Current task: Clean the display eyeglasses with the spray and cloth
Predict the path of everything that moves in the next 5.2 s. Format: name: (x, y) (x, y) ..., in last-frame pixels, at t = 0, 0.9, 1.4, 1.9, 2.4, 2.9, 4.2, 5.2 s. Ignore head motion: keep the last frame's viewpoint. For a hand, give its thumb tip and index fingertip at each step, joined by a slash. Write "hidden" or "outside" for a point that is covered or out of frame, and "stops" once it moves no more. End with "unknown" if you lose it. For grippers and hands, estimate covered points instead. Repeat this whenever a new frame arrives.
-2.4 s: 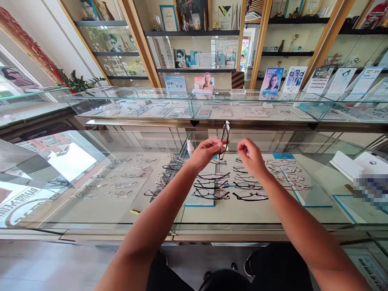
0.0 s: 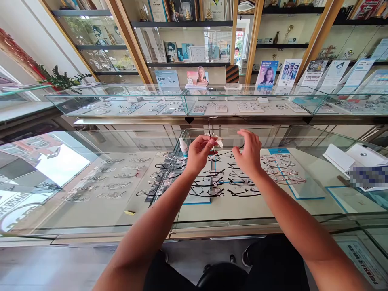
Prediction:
thin dark-framed eyeglasses: (213, 141) (223, 141) (231, 139) (231, 139) (231, 138) (231, 138) (226, 142) (226, 141)
small white spray bottle: (184, 147) (184, 147) (184, 147) (184, 147) (183, 145) (184, 136) (206, 149) (208, 148)
left hand: (215, 140)/(211, 142) (224, 149)/(221, 151) (203, 139)/(201, 145) (180, 138)/(180, 141) (188, 144)/(182, 140) (191, 138)/(187, 137) (204, 133)/(211, 150) (209, 138)/(213, 151)
right hand: (238, 147)/(236, 134) (218, 155)/(216, 148) (223, 149)/(218, 145) (224, 150)/(219, 145) (224, 148)/(219, 146) (225, 147)/(220, 147) (222, 148)/(215, 152) (224, 146)/(217, 153)

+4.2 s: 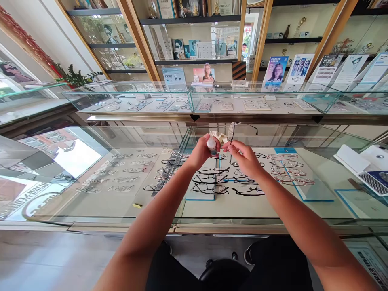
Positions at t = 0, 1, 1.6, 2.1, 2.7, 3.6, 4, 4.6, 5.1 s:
thin dark-framed eyeglasses: (232, 140) (232, 139) (236, 138) (238, 137) (238, 137) (244, 128) (242, 127) (241, 130) (238, 130)
small white spray bottle: (212, 145) (214, 145) (221, 148) (196, 134) (192, 140) stops
cream cleaning cloth: (219, 137) (219, 137) (219, 137) (219, 137) (219, 137) (219, 137) (219, 136) (219, 130) (232, 149)
left hand: (210, 130)/(216, 147) (215, 136)/(218, 148) (226, 144)/(222, 154) (198, 139)/(197, 137) (194, 146)/(193, 139) (222, 136)/(215, 133) (223, 136)/(219, 133) (223, 104)/(217, 111) (237, 124)/(227, 130)
right hand: (228, 145)/(220, 149) (230, 143)/(222, 150) (236, 137)/(228, 144) (239, 135)/(231, 141) (240, 135)/(231, 141) (246, 125)/(234, 131) (245, 123)/(232, 130) (242, 127)/(230, 133) (237, 131)/(227, 140)

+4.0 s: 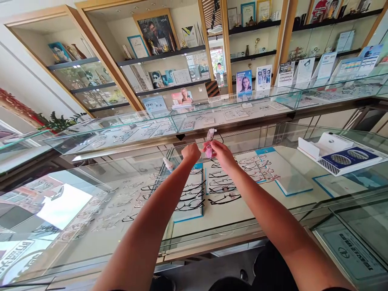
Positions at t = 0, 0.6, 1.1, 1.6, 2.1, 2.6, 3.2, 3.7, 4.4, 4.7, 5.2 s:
thin dark-framed eyeglasses: (210, 143) (207, 146) (204, 147) (201, 154) (198, 161) (198, 162) (196, 165) (194, 164) (201, 158) (204, 158) (205, 155)
cream cleaning cloth: (199, 152) (192, 148) (201, 165) (192, 169) (194, 163) (195, 165) (195, 167) (192, 168) (196, 168) (200, 170) (209, 173)
left hand: (204, 151)/(200, 149) (192, 126)/(188, 133) (198, 143)/(195, 148) (179, 146)/(182, 153) (188, 152)/(189, 157) unknown
right hand: (209, 140)/(203, 147) (205, 144)/(200, 151) (201, 148)/(198, 157) (200, 152)/(196, 160) (195, 161)/(194, 170) (195, 162)/(194, 173) (192, 166)/(193, 177) (192, 166)/(193, 179) (200, 156)/(202, 173) (202, 154)/(205, 171) (207, 150)/(208, 167)

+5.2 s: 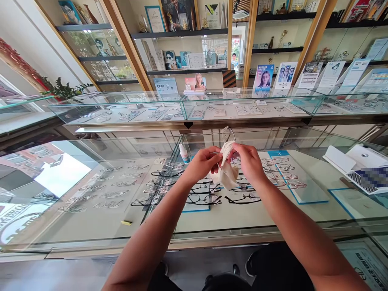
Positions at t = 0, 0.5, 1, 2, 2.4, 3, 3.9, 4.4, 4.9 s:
thin dark-framed eyeglasses: (229, 147) (220, 154) (221, 153) (221, 152) (222, 152) (222, 153) (220, 154) (220, 151) (220, 154)
cream cleaning cloth: (227, 167) (212, 159) (215, 157) (215, 159) (216, 159) (216, 157) (214, 156) (214, 159) (212, 165)
left hand: (226, 155)/(224, 157) (208, 140)/(207, 141) (218, 145)/(212, 138) (222, 147)/(221, 152) (222, 149)/(222, 152) (224, 148)/(221, 151) (224, 147)/(219, 155) (219, 147)/(219, 151) (216, 142)/(214, 156)
right hand: (232, 142)/(230, 160) (219, 153)/(221, 172) (219, 152)/(221, 171) (221, 151)/(223, 170) (221, 151)/(223, 170) (224, 150)/(222, 170) (221, 156)/(219, 175) (223, 152)/(221, 162) (220, 156)/(220, 167)

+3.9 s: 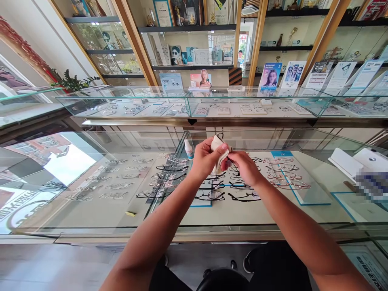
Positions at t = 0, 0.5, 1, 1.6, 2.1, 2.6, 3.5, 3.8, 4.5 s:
thin dark-framed eyeglasses: (226, 151) (225, 148) (225, 151) (224, 153) (239, 142) stops
cream cleaning cloth: (219, 153) (219, 155) (216, 161) (216, 159) (222, 154) (226, 162) (227, 163) (228, 158) (230, 163)
left hand: (230, 144)/(224, 152) (225, 144)/(224, 148) (222, 138)/(219, 152) (224, 138)/(220, 152) (217, 134)/(219, 147) (225, 141)/(223, 159) (237, 155)/(234, 159) (240, 157)/(233, 156) (234, 147)/(236, 158)
right hand: (226, 152)/(223, 171) (228, 149)/(226, 159) (225, 152)/(224, 164) (223, 155)/(221, 165) (240, 140)/(235, 145) (237, 141)/(231, 143) (234, 143)/(229, 143) stops

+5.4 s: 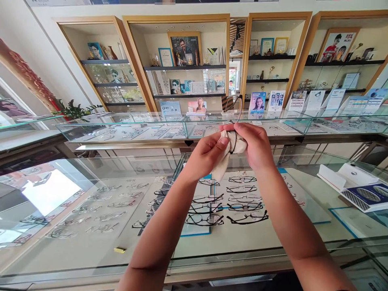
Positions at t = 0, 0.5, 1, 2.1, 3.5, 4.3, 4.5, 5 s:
thin dark-framed eyeglasses: (235, 127) (233, 125) (229, 127) (230, 128) (237, 127) (228, 131) (218, 124) (213, 118)
cream cleaning cloth: (226, 151) (223, 149) (223, 150) (224, 156) (216, 168) stops
left hand: (233, 138)/(230, 152) (237, 140)/(232, 140) (228, 131)/(230, 143) (221, 129)/(223, 144) (213, 141)/(212, 139) (220, 135)/(203, 112) (210, 131)/(185, 109) (202, 127)/(171, 106)
right hand: (233, 123)/(225, 131) (233, 123)/(232, 131) (227, 130)/(225, 134) (231, 126)/(228, 132) (236, 125)/(238, 133) (260, 114)/(253, 114) (271, 112)/(257, 116) (231, 135)/(252, 111)

